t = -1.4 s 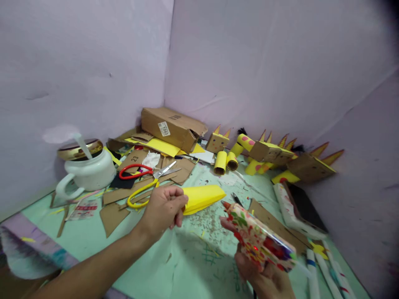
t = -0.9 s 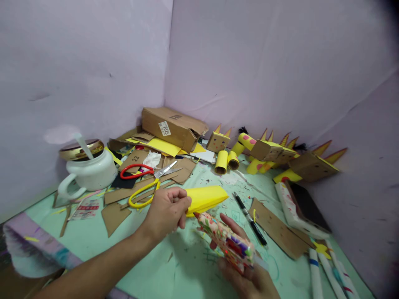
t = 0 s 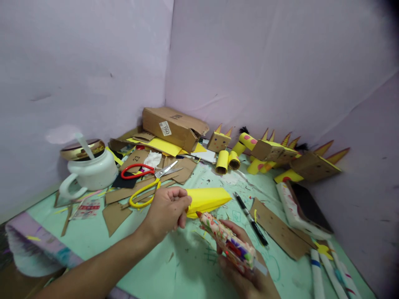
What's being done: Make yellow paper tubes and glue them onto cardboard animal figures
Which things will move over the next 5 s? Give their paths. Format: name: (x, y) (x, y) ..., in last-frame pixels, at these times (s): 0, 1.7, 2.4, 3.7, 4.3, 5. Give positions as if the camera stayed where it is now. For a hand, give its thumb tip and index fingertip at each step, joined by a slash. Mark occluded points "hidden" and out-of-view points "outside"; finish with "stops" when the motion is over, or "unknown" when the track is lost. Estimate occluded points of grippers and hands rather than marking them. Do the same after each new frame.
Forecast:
large yellow paper tube: (206, 200) (208, 196) (209, 197) (212, 201) (226, 220) (227, 222)
floral patterned hot glue gun: (227, 240) (231, 240) (228, 241) (229, 192) stops
left hand: (192, 198)/(189, 204) (197, 205)/(193, 214) (197, 204)/(192, 214) (186, 196)/(181, 198) (197, 207)/(192, 210) (206, 225)/(204, 226)
right hand: (222, 251)/(219, 225) (224, 248)/(219, 229) (222, 251)/(216, 234) (243, 213)/(252, 193) (241, 221)/(257, 199) (258, 234)/(276, 226)

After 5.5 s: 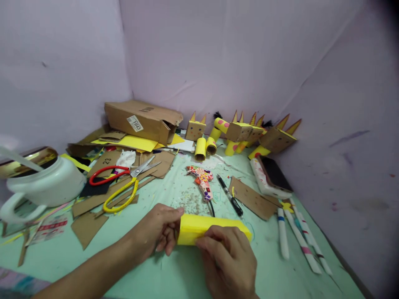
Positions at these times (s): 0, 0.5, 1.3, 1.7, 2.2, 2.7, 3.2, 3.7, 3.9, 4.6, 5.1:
large yellow paper tube: (214, 229) (214, 232) (214, 232) (214, 228) (212, 224) (208, 215) (210, 220) (204, 217) (204, 217) (211, 216) (198, 197)
left hand: (187, 209)/(184, 234) (186, 223)/(181, 236) (190, 223)/(181, 237) (191, 227)/(178, 240) (192, 231)/(189, 232) (184, 214)/(179, 217) (191, 221)/(190, 217) unknown
right hand: (207, 239)/(199, 245) (199, 241)/(196, 242) (202, 238)/(200, 244) (204, 237)/(201, 242) (202, 224)/(203, 227) (241, 220)/(234, 220) (231, 221)/(223, 218) (229, 221)/(217, 218) (232, 219)/(218, 220) (238, 220)/(235, 234) (228, 223)/(233, 193)

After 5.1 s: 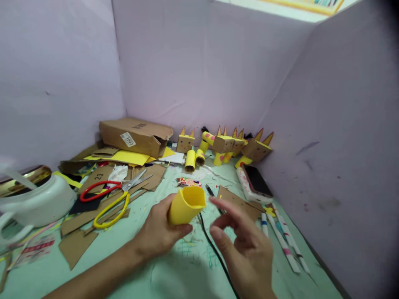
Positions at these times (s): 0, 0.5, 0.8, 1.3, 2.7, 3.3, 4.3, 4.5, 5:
large yellow paper tube: (186, 206) (198, 211) (197, 208) (199, 207) (202, 202) (179, 194) (193, 190) (193, 190) (186, 193)
left hand: (190, 224)/(190, 202) (187, 240)/(190, 198) (193, 232)/(200, 208) (195, 233)/(199, 210) (185, 215)/(186, 217) (164, 196)/(169, 198) (161, 190)/(161, 207) (155, 180)/(158, 191) (167, 198)/(167, 191)
right hand: (207, 225)/(212, 199) (179, 223)/(189, 204) (179, 220)/(191, 203) (182, 217)/(191, 202) (213, 192)/(204, 189) (233, 184)/(228, 183) (223, 199)/(223, 204) (221, 194)/(219, 199) (213, 197)/(210, 194)

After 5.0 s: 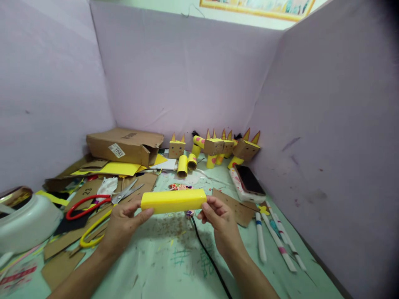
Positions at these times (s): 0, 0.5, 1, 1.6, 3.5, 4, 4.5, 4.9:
large yellow paper tube: (174, 201) (179, 202) (185, 211) (183, 208) (183, 191) (176, 212) (177, 208) (177, 199)
left hand: (154, 208)/(156, 200) (147, 197)/(147, 194) (167, 218)/(192, 217) (173, 214)/(186, 217) (157, 197)/(153, 192) (158, 207)/(159, 196) (155, 203)/(152, 195) (155, 198)/(150, 199)
right hand: (201, 203)/(199, 200) (196, 216)/(190, 212) (194, 226)/(187, 221) (202, 215)/(192, 211) (223, 206)/(237, 189) (197, 220)/(197, 205) (202, 220)/(204, 206) (199, 207)/(197, 199)

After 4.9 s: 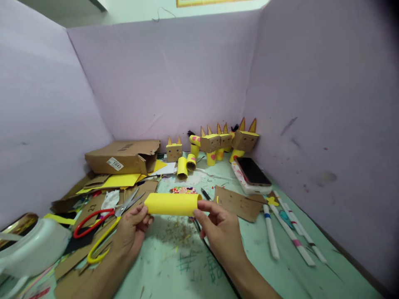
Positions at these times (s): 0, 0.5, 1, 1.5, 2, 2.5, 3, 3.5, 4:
large yellow paper tube: (173, 204) (175, 209) (174, 212) (180, 208) (177, 215) (176, 215) (180, 216) (179, 211) (175, 207)
left hand: (151, 206)/(147, 208) (154, 211)/(151, 219) (153, 210)/(149, 217) (159, 220)/(154, 227) (152, 215)/(145, 223) (152, 214)/(149, 215) (151, 221)/(154, 222) (155, 222)/(158, 227) (152, 218)/(154, 221)
right hand: (194, 210)/(193, 202) (196, 203)/(197, 214) (196, 202)/(197, 210) (198, 201)/(200, 210) (198, 204)/(205, 217) (195, 211)/(197, 213) (204, 209)/(207, 212) (207, 201)/(207, 206) unknown

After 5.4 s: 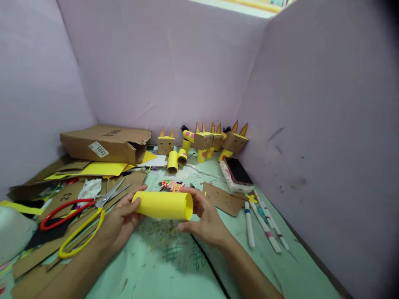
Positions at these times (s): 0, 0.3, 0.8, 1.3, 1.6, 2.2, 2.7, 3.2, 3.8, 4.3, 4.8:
large yellow paper tube: (163, 205) (163, 209) (153, 194) (179, 196) (179, 199) (169, 209) (171, 212) (151, 230) (168, 210) (171, 209) (173, 210)
left hand: (144, 197)/(146, 187) (145, 197)/(147, 186) (136, 192)/(131, 183) (125, 198)/(130, 186) (122, 200)/(125, 197) (144, 217)/(156, 216) (141, 222)/(144, 232) (150, 216)/(160, 226) (167, 202)/(171, 215) (173, 200)/(175, 213) (172, 201)/(172, 213)
right hand: (175, 230)/(179, 192) (184, 211)/(176, 195) (192, 195)/(188, 193) (195, 192)/(191, 191) (192, 195)/(191, 191) (188, 199)/(185, 199) (191, 198)/(191, 208) (169, 210)/(153, 209) (182, 205)/(175, 211) (187, 202)/(185, 211) (195, 204)/(186, 213)

